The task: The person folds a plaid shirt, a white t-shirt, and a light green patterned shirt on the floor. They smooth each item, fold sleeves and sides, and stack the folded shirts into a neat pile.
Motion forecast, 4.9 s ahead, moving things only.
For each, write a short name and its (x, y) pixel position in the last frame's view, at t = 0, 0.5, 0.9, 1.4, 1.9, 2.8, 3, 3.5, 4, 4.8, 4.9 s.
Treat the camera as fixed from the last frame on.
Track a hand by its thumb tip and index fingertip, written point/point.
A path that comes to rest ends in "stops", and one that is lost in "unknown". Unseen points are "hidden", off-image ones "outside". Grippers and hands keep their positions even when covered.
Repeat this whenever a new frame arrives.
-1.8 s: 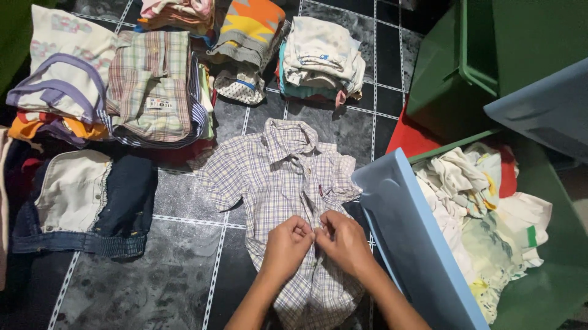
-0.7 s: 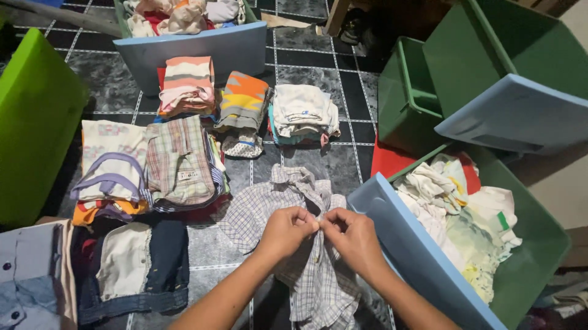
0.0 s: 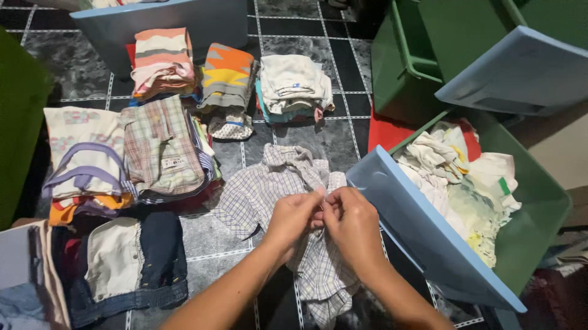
white and purple plaid shirt: (301, 225) (301, 227) (299, 237) (297, 238) (292, 238) (331, 242) (343, 240) (304, 230) (298, 221) (251, 201) (253, 222)
left hand: (317, 194)/(324, 207) (319, 201)/(313, 211) (318, 202)/(316, 215) (318, 201)/(313, 206) (312, 210)/(306, 204) (287, 246)/(280, 201) (271, 211)/(273, 200) (285, 172)/(295, 177) (254, 212)/(253, 181) (178, 132)/(187, 126) (206, 189)/(197, 177)
right hand: (326, 205)/(332, 203) (329, 205)/(334, 205) (329, 204)/(327, 207) (330, 196)/(324, 197) (321, 210)/(320, 200) (357, 178)/(341, 178) (385, 164)/(375, 162) (340, 203)/(346, 189) (353, 189)/(353, 193) (399, 235)/(403, 225) (418, 193)/(409, 188)

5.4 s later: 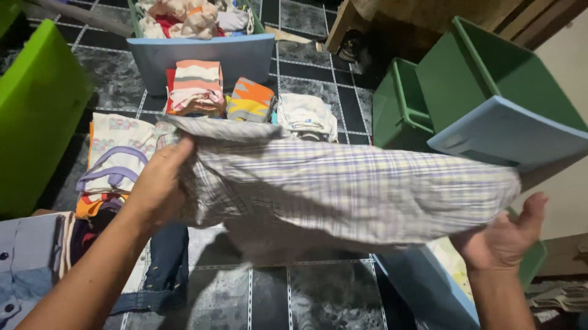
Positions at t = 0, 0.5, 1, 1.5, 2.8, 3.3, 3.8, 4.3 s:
white and purple plaid shirt: (326, 191) (257, 220) (285, 208) (299, 242) (279, 194) (300, 212) (309, 199) (287, 265)
left hand: (193, 144)/(216, 155) (240, 168)/(250, 171) (265, 165)/(281, 163) (212, 236)/(220, 223) (212, 156)/(213, 147) (195, 188)/(209, 179) (185, 175)/(195, 171) (153, 207)/(170, 199)
right hand: (532, 214)/(474, 183) (345, 237)/(332, 244) (310, 243)/(291, 248) (399, 225)/(367, 221) (421, 190)/(413, 171) (440, 172)/(437, 166) (455, 167)/(445, 165) (482, 202)/(469, 197)

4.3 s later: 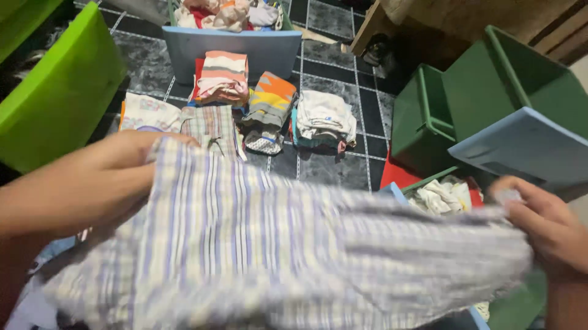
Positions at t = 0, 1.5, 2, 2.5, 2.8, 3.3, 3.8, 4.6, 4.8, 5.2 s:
white and purple plaid shirt: (294, 252) (290, 227) (284, 238) (280, 224) (284, 238) (283, 242) (283, 236) (287, 241) (280, 236) (280, 237)
left hand: (169, 183)/(185, 178) (250, 304)/(253, 296) (227, 306)/(235, 295) (226, 272)/(217, 270) (226, 318)/(232, 297) (244, 250)/(246, 240) (262, 297)/(256, 234) (247, 294)/(255, 252) (222, 309)/(251, 283) (238, 290)/(236, 289)
right hand: (498, 207)/(484, 201) (349, 265)/(343, 256) (362, 271)/(355, 254) (365, 248)/(361, 233) (375, 266)/(370, 250) (288, 229)/(290, 219) (287, 167)/(285, 166) (349, 273)/(350, 250) (338, 309)/(332, 291) (359, 262)/(353, 257)

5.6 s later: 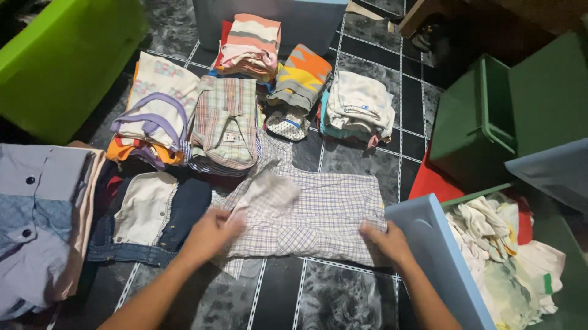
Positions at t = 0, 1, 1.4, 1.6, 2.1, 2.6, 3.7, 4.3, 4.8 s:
white and purple plaid shirt: (299, 215) (294, 214) (294, 218) (295, 218) (289, 213) (289, 224) (288, 220) (291, 225) (287, 227)
left hand: (237, 224)/(224, 219) (243, 250)/(256, 229) (290, 296)/(301, 251) (279, 269)/(295, 242) (261, 249)/(282, 228) (275, 286)/(276, 245) (261, 267)/(253, 253) (260, 240)/(248, 226) (255, 199)/(250, 189)
right hand: (367, 229)/(375, 223) (356, 227)/(358, 207) (321, 265)/(340, 235) (356, 269)/(375, 242) (384, 248)/(380, 238) (293, 273)/(298, 239) (298, 231)/(296, 219) (320, 227)/(321, 217) (340, 209)/(340, 195)

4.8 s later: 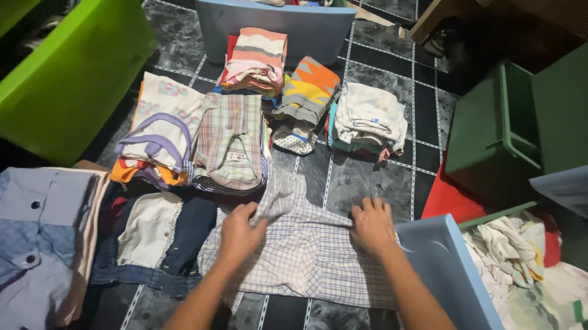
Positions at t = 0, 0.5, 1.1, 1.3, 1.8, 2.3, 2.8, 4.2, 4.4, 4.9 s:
white and purple plaid shirt: (299, 248) (309, 263) (313, 264) (308, 263) (305, 262) (310, 262) (305, 260) (306, 268) stops
left hand: (265, 218)/(260, 207) (237, 262)/(244, 254) (251, 232)/(253, 215) (239, 227)/(244, 217) (248, 224)/(245, 221) (299, 250)/(314, 224) (283, 299)/(266, 275) (250, 232)/(247, 242) (246, 234)/(250, 241) (239, 250)/(247, 241)
right hand: (356, 227)/(355, 212) (383, 262)/(383, 255) (376, 257)/(375, 236) (393, 249)/(391, 241) (377, 285)/(378, 275) (359, 280)/(364, 266) (379, 272)/(377, 264) (351, 273)/(350, 268) (354, 272)/(352, 265) (394, 280)/(392, 270)

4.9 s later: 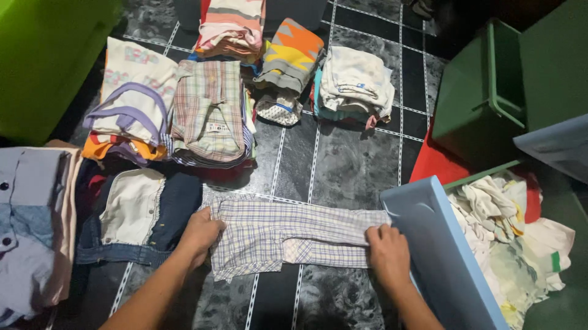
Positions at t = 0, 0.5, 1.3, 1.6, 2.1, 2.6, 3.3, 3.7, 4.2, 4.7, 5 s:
white and purple plaid shirt: (294, 235) (293, 234) (295, 235) (294, 236) (294, 234) (291, 234) (286, 236) (286, 233) (277, 236) (258, 225) (253, 227)
left hand: (225, 225)/(232, 215) (217, 231)/(228, 216) (230, 232)/(244, 212) (232, 237)/(236, 203) (244, 221)/(238, 221) (263, 235)/(275, 205) (296, 295)/(300, 243) (312, 255)/(313, 218) (296, 264)/(317, 241) (261, 220)/(243, 205) (237, 218)/(240, 203)
right hand: (376, 243)/(374, 234) (302, 240)/(324, 206) (273, 273)/(259, 249) (269, 270)/(261, 252) (288, 242)/(294, 245) (290, 246)/(300, 225) (354, 235)/(388, 231) (364, 239)/(369, 235) (342, 236)/(350, 218) (253, 258)/(254, 228) (264, 262)/(281, 219)

